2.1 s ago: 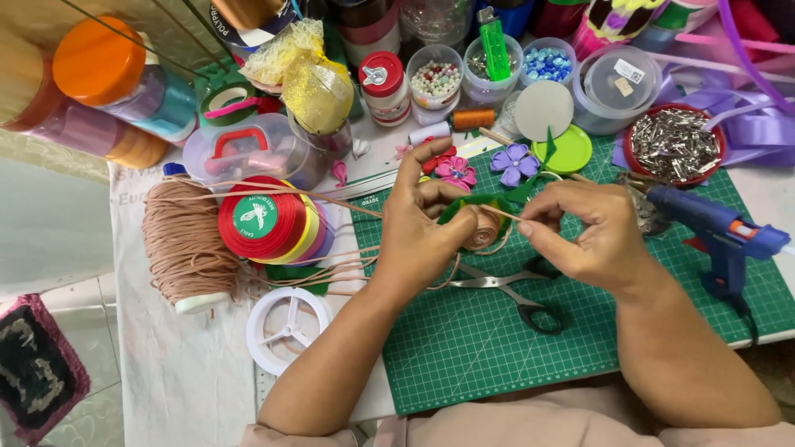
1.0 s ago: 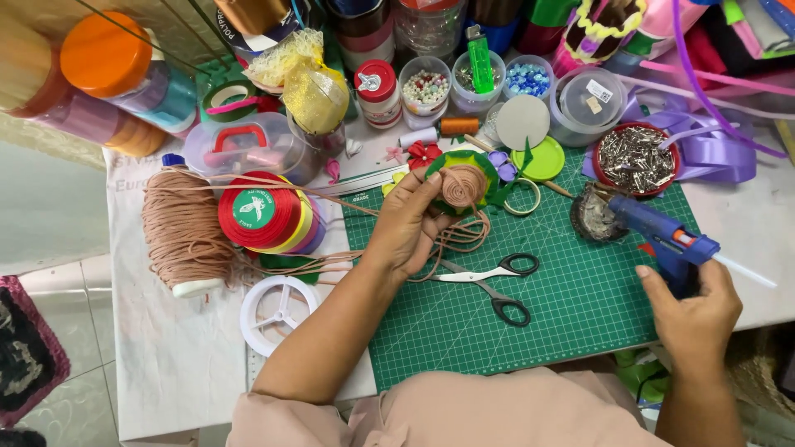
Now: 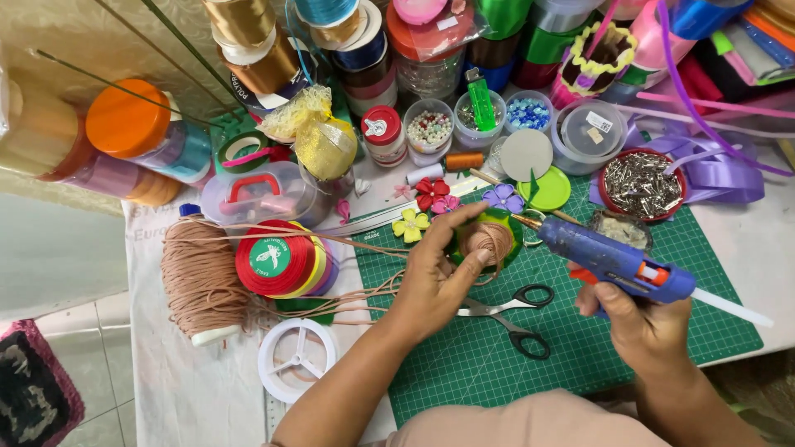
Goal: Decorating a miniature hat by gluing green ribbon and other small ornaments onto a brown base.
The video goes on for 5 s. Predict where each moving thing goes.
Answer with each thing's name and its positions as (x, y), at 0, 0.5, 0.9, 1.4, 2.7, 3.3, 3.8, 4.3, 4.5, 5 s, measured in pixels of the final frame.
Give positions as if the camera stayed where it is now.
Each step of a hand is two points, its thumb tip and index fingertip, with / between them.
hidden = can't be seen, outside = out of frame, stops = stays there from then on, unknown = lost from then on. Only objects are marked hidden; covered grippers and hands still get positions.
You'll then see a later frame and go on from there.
blue hot glue gun: (614, 263) (623, 268) (596, 279) (587, 279) (585, 276) (595, 274) (596, 275) (587, 277) stops
left hand: (484, 252)/(483, 206) (489, 255)/(494, 239) (493, 259)/(494, 247) (493, 261)/(498, 250) (498, 264)/(499, 253) (494, 261)/(495, 249) (490, 255)/(487, 245) (490, 251)/(485, 242) stops
right hand: (602, 288)/(598, 279) (612, 291)/(610, 280) (583, 300)/(585, 277) (577, 306)/(580, 280) (577, 295)/(586, 282) (586, 294)/(596, 279) (588, 294)/(597, 279) (581, 296)/(591, 287) (578, 295)/(589, 286) (576, 302)/(586, 291)

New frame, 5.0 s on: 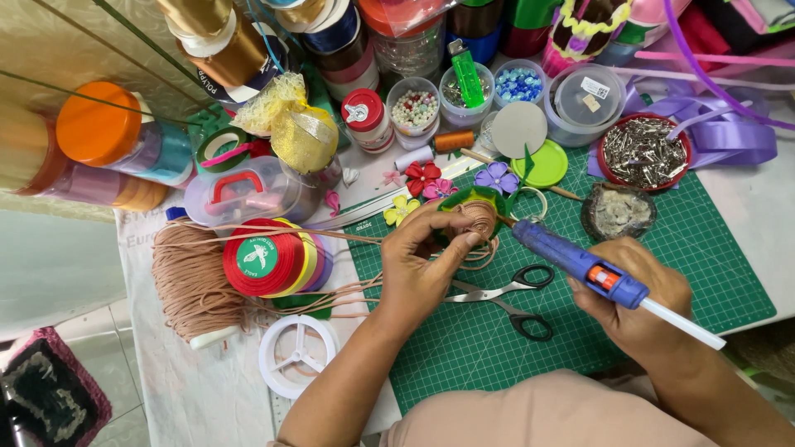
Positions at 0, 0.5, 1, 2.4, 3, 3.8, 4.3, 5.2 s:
miniature hat with tan cord crown and green brim: (476, 216) (462, 209) (451, 206) (469, 233) (467, 240) stops
blue hot glue gun: (576, 263) (657, 239) (685, 229) stops
tan cord strand: hidden (471, 252) (468, 250) (509, 211) (492, 231) (485, 236) (484, 236) (488, 227)
left hand: (476, 233)/(470, 224) (464, 227)/(458, 214) (448, 222)/(440, 206) (474, 244)/(469, 199) (471, 253)/(475, 206) (477, 256)/(481, 213) (476, 255)/(480, 217) (477, 235)/(482, 208)
right hand: (574, 284)/(584, 271) (640, 259)/(652, 249) (676, 247)/(672, 236) (521, 218)/(513, 198) (501, 228)/(508, 217) (493, 237)/(490, 228) (493, 234)/(491, 227) (485, 225)/(491, 217)

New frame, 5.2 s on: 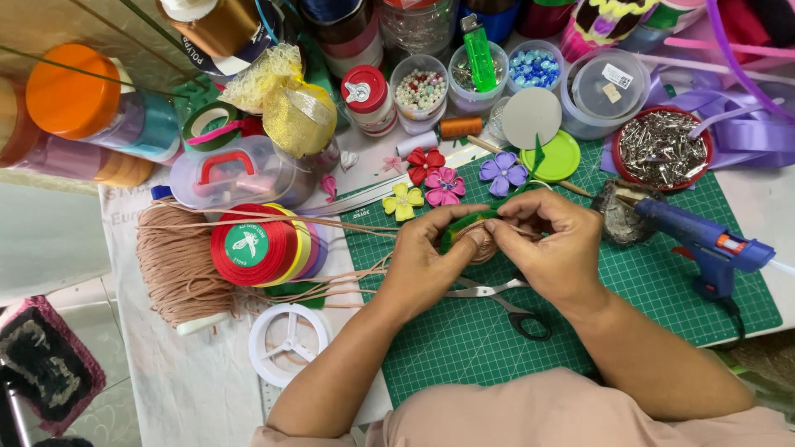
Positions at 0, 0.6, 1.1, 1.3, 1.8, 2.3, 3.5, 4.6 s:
miniature hat with tan cord crown and green brim: (473, 237) (472, 236) (470, 233) (470, 232) (468, 242) (459, 237) (459, 248) (459, 244)
tan cord strand: (493, 222) (493, 219) (491, 219) (491, 218) (485, 229) (482, 221) (473, 225) (470, 220)
left hand: (482, 232)/(489, 203) (465, 222)/(484, 204) (455, 219)/(474, 199) (456, 220)/(474, 200) (475, 241)/(486, 216) (452, 217)/(462, 198) (450, 226)/(449, 189) (451, 221)/(447, 182)
right hand: (491, 220)/(498, 212) (497, 218)/(498, 212) (499, 221)/(501, 207) (495, 222)/(499, 207) (487, 229)/(487, 220) (488, 222)/(488, 216) (488, 227)/(473, 231) (483, 224)/(473, 224)

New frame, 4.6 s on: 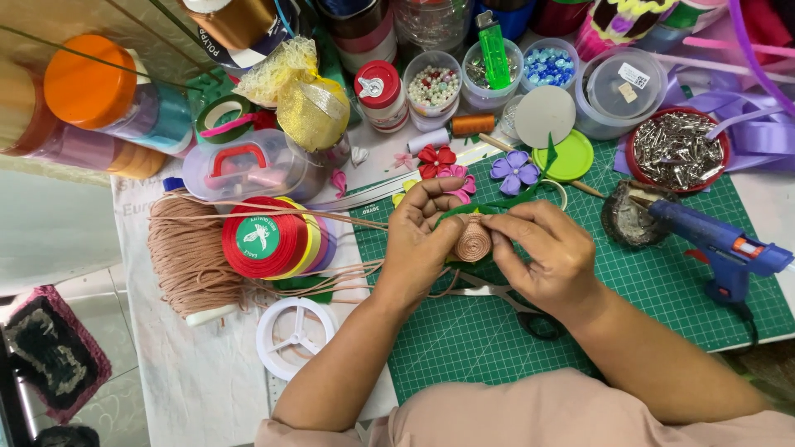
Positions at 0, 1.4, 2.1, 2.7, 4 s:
miniature hat with tan cord crown and green brim: (470, 241) (487, 251) (485, 249) (488, 254) (493, 292)
tan cord strand: (482, 217) (500, 227) (496, 226) (494, 233) (544, 272)
left hand: (461, 217)/(459, 179) (482, 237)/(478, 186) (470, 230)/(464, 180) (479, 237)/(470, 186) (488, 264)/(483, 198)
right hand: (494, 221)/(485, 220) (501, 236)/(506, 209) (498, 231)/(501, 211) (496, 234)/(493, 225) (571, 286)/(581, 296)

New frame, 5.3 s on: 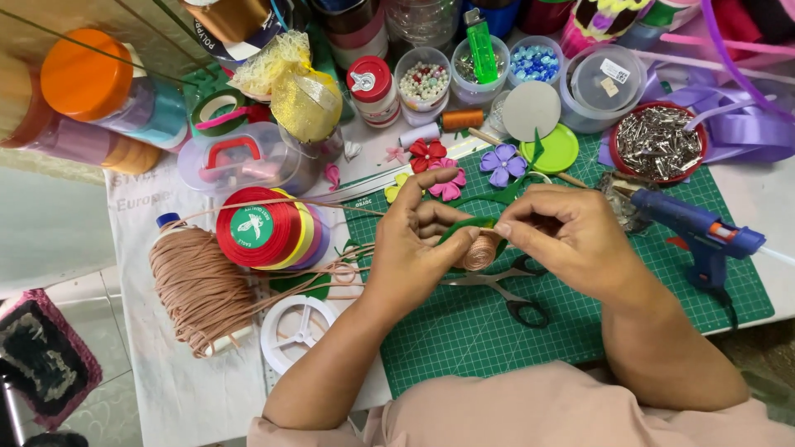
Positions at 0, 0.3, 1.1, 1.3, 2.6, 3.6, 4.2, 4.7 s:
left hand: (469, 232)/(453, 172) (474, 232)/(457, 173) (472, 227)/(452, 169) (469, 224)/(449, 166) (453, 217)/(451, 162) (463, 214)/(432, 156) (467, 222)/(445, 161) (467, 216)/(443, 159)
right hand: (496, 220)/(495, 229) (498, 215)/(492, 235) (495, 216)/(498, 223) (493, 216)/(499, 221) (486, 224)/(483, 220) (492, 219)/(497, 201) (488, 228)/(487, 220) (489, 222)/(489, 216)

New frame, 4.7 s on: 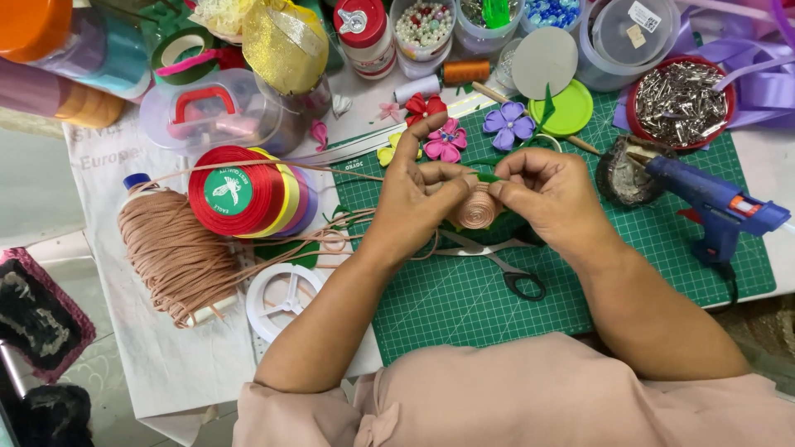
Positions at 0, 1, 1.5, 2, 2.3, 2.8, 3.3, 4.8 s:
miniature hat with tan cord crown and green brim: (476, 206) (476, 184) (490, 178) (493, 182) (499, 187) (505, 196) stops
blue hot glue gun: (717, 200) (717, 200) (717, 200) (709, 197) (716, 202) (639, 246) (608, 242) (607, 233)
tan cord strand: (489, 185) (500, 167) (479, 224) (477, 223) (485, 229) stops
left hand: (468, 181)/(444, 115) (461, 170)/(436, 104) (470, 161)/(445, 98) (466, 168)/(445, 111) (476, 178)/(445, 100) (488, 189)/(457, 107) (492, 194)/(459, 114) (487, 192)/(460, 114)
right hand: (490, 187)/(490, 181) (511, 169)/(520, 139) (548, 256)/(555, 246) (691, 231)/(735, 211) (692, 222)/(700, 216) (620, 269)/(627, 245) (597, 264)/(602, 237) (602, 256)/(610, 242)

